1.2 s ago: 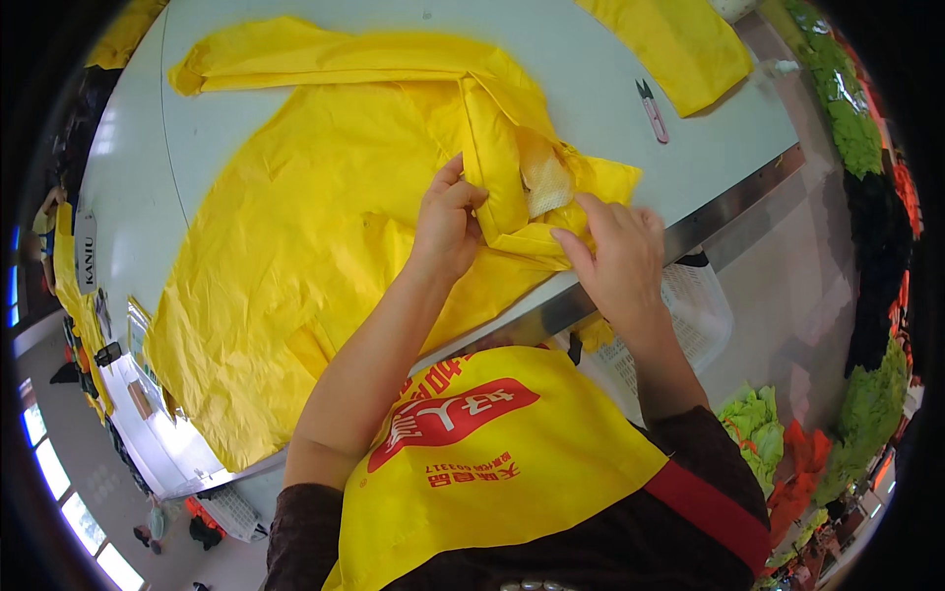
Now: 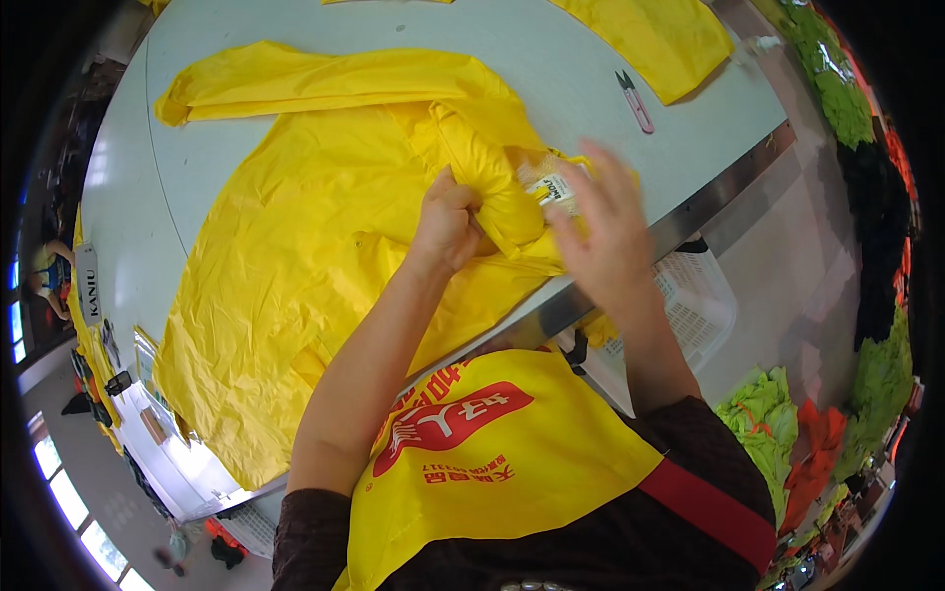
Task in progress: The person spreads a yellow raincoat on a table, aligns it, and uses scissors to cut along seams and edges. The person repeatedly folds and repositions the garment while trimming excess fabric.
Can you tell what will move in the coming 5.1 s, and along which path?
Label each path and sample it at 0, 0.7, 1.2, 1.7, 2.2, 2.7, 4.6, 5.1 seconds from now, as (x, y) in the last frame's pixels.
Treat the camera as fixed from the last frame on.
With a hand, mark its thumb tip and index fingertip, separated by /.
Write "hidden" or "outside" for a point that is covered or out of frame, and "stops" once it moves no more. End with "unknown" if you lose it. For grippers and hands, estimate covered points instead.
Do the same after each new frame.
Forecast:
yellow raincoat: (354, 236) (371, 215) (379, 209) (383, 208) (345, 226) (282, 262) (296, 286) (275, 296)
left hand: (483, 194)/(492, 155) (505, 264)/(494, 220) (503, 262)/(495, 220) (501, 261)/(492, 219) (491, 261)/(478, 216) (390, 284)/(348, 257) (111, 308)/(124, 304) (84, 307)/(84, 299)
right hand: (551, 218)/(559, 172) (661, 140)/(631, 123) (668, 136)/(630, 119) (657, 139)/(638, 135) (644, 128)/(660, 100) (305, 123)/(293, 102) (438, 100)/(430, 84) (470, 15)/(457, 7)

